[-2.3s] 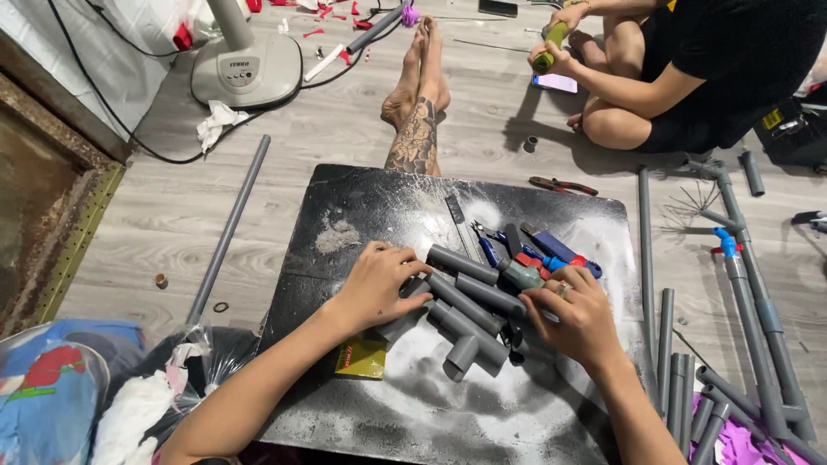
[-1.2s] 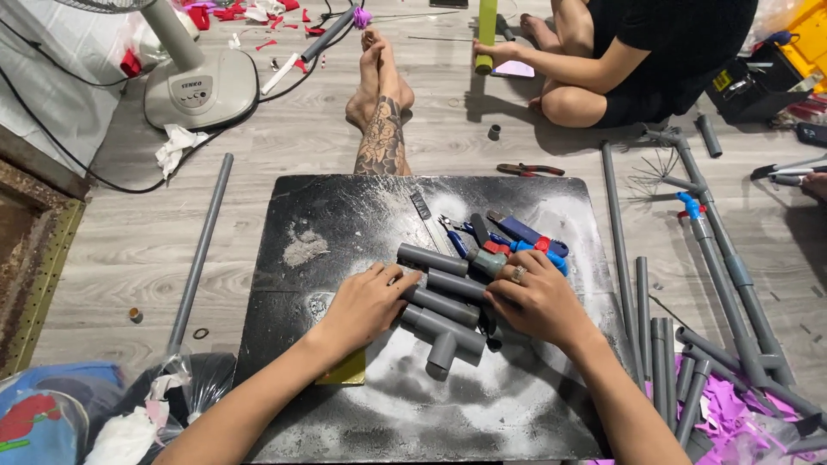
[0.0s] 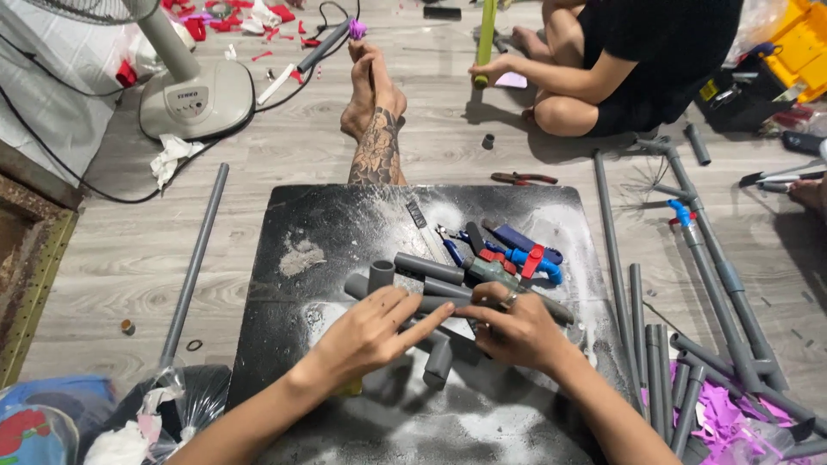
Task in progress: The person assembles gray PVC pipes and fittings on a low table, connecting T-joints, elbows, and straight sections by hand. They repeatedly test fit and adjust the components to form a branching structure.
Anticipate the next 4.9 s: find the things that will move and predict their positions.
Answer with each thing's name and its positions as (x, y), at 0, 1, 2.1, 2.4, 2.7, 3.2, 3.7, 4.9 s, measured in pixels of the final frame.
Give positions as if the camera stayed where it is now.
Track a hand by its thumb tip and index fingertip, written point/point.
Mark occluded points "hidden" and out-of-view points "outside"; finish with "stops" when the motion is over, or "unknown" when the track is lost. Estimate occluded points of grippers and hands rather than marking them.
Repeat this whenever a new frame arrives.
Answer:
gray PVC T-joint: (377, 287) (398, 312) (395, 308) (393, 312) (393, 312) (382, 312) hidden (389, 327)
straight gray PVC pipe section: (439, 306) (459, 305) (453, 302) (455, 305) (457, 307) (492, 294) (493, 323) (458, 331)
left hand: (416, 313)/(447, 302) (403, 316)/(447, 304) (399, 310)/(410, 297) (402, 313)/(404, 301) (399, 311)/(404, 302) (394, 301)/(399, 293) (416, 316)/(423, 304) (423, 335)/(434, 322)
right hand: (481, 320)/(462, 308) (498, 325)/(491, 310) (492, 307)/(503, 278) (493, 312)/(501, 277) (495, 317)/(496, 290) (534, 290)/(528, 266) (473, 334)/(483, 315) (458, 341)/(448, 336)

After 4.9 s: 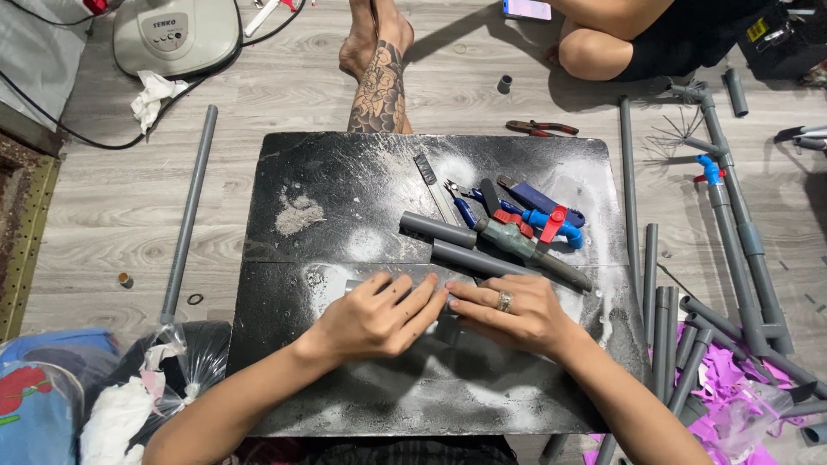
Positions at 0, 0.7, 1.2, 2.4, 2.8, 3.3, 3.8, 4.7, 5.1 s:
gray PVC T-joint: (390, 292) (386, 291) (401, 269) (416, 312) (448, 261) (508, 208) (499, 228) (506, 218) (486, 307)
gray PVC T-joint with short connector stub: (447, 329) (447, 329) (447, 329) (447, 329) (447, 329) (457, 317) (435, 313) (413, 240) (383, 216)
straight gray PVC pipe section: (465, 298) (465, 297) (486, 281) (491, 312) (515, 268) (553, 240) (550, 241) (549, 247) (544, 260)
left hand: (428, 301)/(439, 287) (418, 294)/(430, 280) (411, 281)/(404, 245) (435, 326)/(424, 295) (446, 316)/(411, 223) (445, 345)/(453, 311) (423, 341)/(443, 288) (409, 258)/(416, 216) (381, 224)/(387, 197)
right hand: (465, 310)/(454, 304) (468, 304)/(467, 285) (486, 294)/(487, 272) (473, 320)/(465, 294) (511, 274)/(509, 250) (538, 241)/(555, 217) (528, 242)/(540, 217) (522, 249)/(531, 221) (514, 280)/(511, 280)

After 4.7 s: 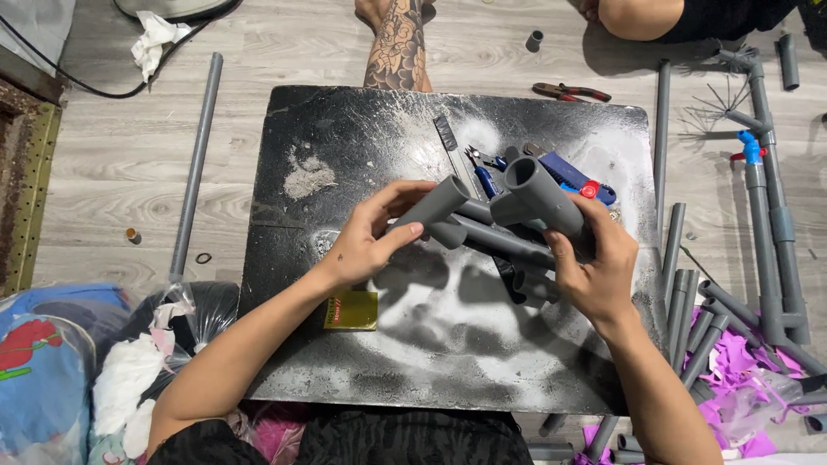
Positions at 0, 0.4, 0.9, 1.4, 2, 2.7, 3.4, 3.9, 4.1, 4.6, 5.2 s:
gray PVC T-joint: (532, 191) (505, 286) (489, 297) (495, 297) (522, 279) (530, 282) (518, 292) (505, 311) (494, 297) (529, 276) (520, 294)
gray PVC T-joint with short connector stub: (433, 212) (401, 184) (413, 211) (416, 226) (430, 242) (435, 266) (442, 337) (465, 399) (454, 373) (463, 347) (466, 371)
straight gray PVC pipe section: (578, 225) (572, 239) (564, 235) (561, 220) (595, 212) (561, 203) (479, 214) (473, 269) (462, 263) (421, 199) (477, 253)
left hand: (425, 230)/(435, 185) (398, 192)/(404, 163) (427, 225)/(417, 188) (445, 265)/(437, 183) (443, 270)/(451, 212) (455, 292)/(458, 238) (459, 245)/(488, 240) (475, 258)/(478, 256) (465, 287)/(462, 257) (426, 179)/(453, 158) (481, 269)/(510, 253)
right hand: (548, 226)/(560, 196) (537, 258)/(535, 258) (528, 270)/(509, 266) (525, 257)/(510, 262) (524, 274)/(517, 251) (518, 259)/(517, 242) (492, 283)/(492, 269) (488, 302)/(485, 306) (479, 303)/(481, 297) (507, 270)/(507, 277) (499, 296)/(497, 289)

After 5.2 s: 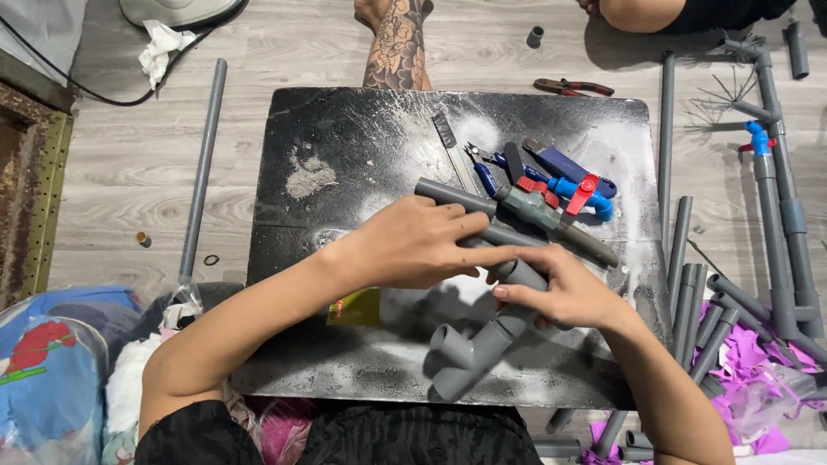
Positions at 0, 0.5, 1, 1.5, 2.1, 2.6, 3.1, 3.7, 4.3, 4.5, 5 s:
gray PVC T-joint: (521, 287) (512, 301) (512, 306) (570, 255) (553, 259) (545, 273) (545, 275) (565, 251) (651, 188) (663, 186) (649, 179)
gray PVC T-joint with short connector stub: (465, 363) (466, 380) (465, 387) (467, 257) (451, 259) (444, 266) (443, 268) (461, 247) (538, 162) (539, 176) (533, 185)
straight gray PVC pipe section: (476, 245) (476, 268) (480, 267) (588, 159) (576, 176) (572, 198) (574, 208) (586, 165) (696, 72) (689, 67) (649, 61)
short gray PVC pipe with flared end: (456, 198) (456, 198) (456, 198) (456, 198) (456, 198) (456, 198) (456, 198) (456, 198) (447, 206) (437, 205) (410, 173)
left hand: (481, 261)/(509, 245) (493, 274)/(495, 262) (492, 286)/(516, 273) (460, 223)/(451, 144) (477, 279)/(471, 220) (465, 261)/(458, 233) (466, 264)/(455, 247) (466, 251)/(456, 192) (438, 223)/(454, 197) (432, 215)/(444, 185) (407, 189)/(414, 159)
right hand: (500, 289)/(498, 282) (490, 301)/(489, 300) (488, 310)/(488, 313) (541, 234)/(549, 216) (503, 265)/(533, 254) (494, 274)/(528, 271) (493, 280)/(526, 277) (512, 264)/(544, 241) (606, 205)/(642, 156) (619, 203)/(657, 157) (627, 190)/(639, 161)

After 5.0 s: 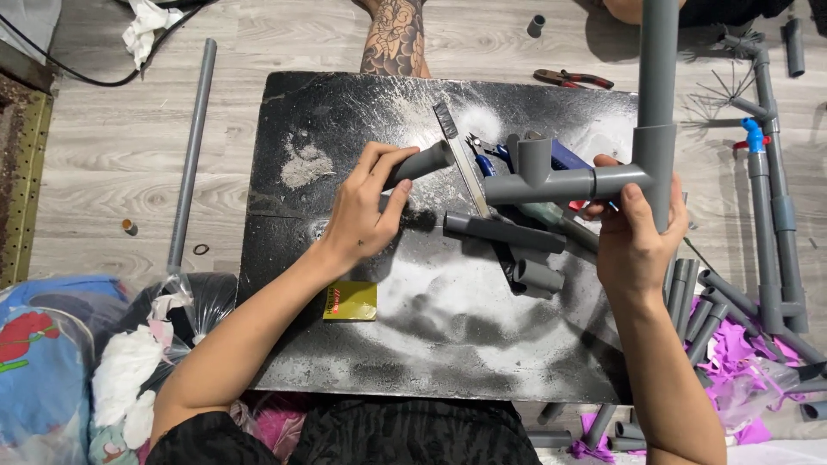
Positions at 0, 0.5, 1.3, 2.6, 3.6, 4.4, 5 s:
gray PVC T-joint: (651, 178) (701, 241) (556, 192) (556, 213) (488, 254) (482, 253) (467, 233)
gray PVC T-joint with short connector stub: (535, 181) (622, 209) hidden hidden (525, 281) (509, 291) (521, 282)
straight gray PVC pipe section: (658, 58) (797, 97) (691, 126) (732, 198) (638, 227) (616, 235) (592, 196)
short gray PVC pipe with flared end: (417, 165) (420, 189) (442, 222) (430, 231) (414, 267) (415, 265) (407, 252)
left hand: (407, 181)/(415, 151) (423, 202)/(417, 165) (452, 237)/(410, 228) (442, 234)/(437, 215) (464, 286)/(465, 234) (462, 279)/(452, 235) (450, 252)/(435, 229)
right hand: (630, 189)/(642, 159) (643, 231)/(746, 218) (549, 208)/(553, 196) (550, 238)/(558, 239) (495, 267)/(522, 251) (484, 288)/(502, 264) (477, 285)/(515, 239)

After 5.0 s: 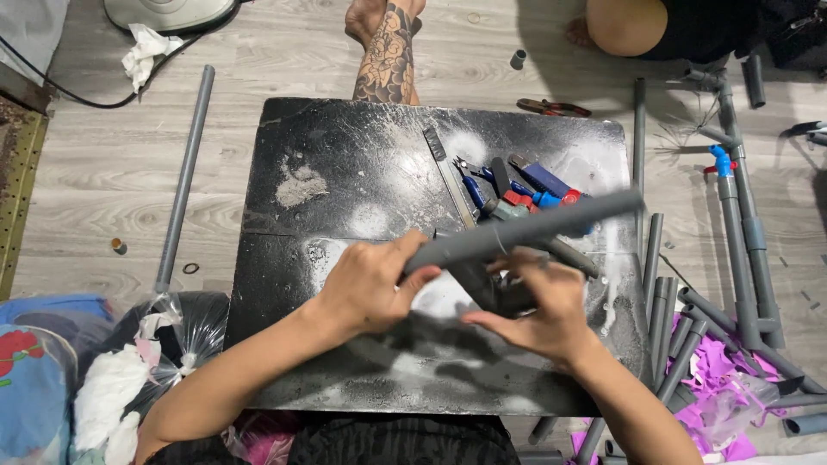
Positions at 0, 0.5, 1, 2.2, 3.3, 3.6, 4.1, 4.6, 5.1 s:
gray PVC T-joint: (455, 252) (430, 225) (418, 274) (418, 267) (418, 272) (418, 243) (331, 143) (351, 147) (345, 151)
gray PVC T-joint with short connector stub: (507, 298) (501, 270) (487, 312) (478, 323) (495, 316) (475, 306) (362, 212) (374, 205) (373, 220)
straight gray PVC pipe section: (569, 217) (507, 144) (472, 215) (460, 198) (489, 176) (498, 173) (384, 83) (350, 67) (387, 85)
short gray PVC pipe with flared end: (398, 270) (387, 266) hidden hidden (354, 359) (337, 312) (260, 222) (349, 245) (285, 244)
dark gray PVC pipe section: (496, 253) (496, 253) (496, 253) (496, 253) (496, 253) (496, 253) (483, 251) (483, 246) (482, 241)
left hand: (438, 271)/(424, 248) (416, 260)/(425, 232) (441, 286)/(443, 260) (438, 268)/(436, 257) (403, 270)/(445, 233) (433, 290)/(447, 238) (323, 166)/(361, 168) (345, 178)/(364, 160) (330, 190)/(383, 203)
right hand: (465, 302)/(499, 258) (482, 293)/(497, 253) (465, 333)/(445, 304) (465, 317)/(448, 276) (457, 319)/(464, 269) (449, 331)/(458, 265) (493, 252)/(497, 236) (487, 255)/(486, 235) (492, 259)/(483, 229)

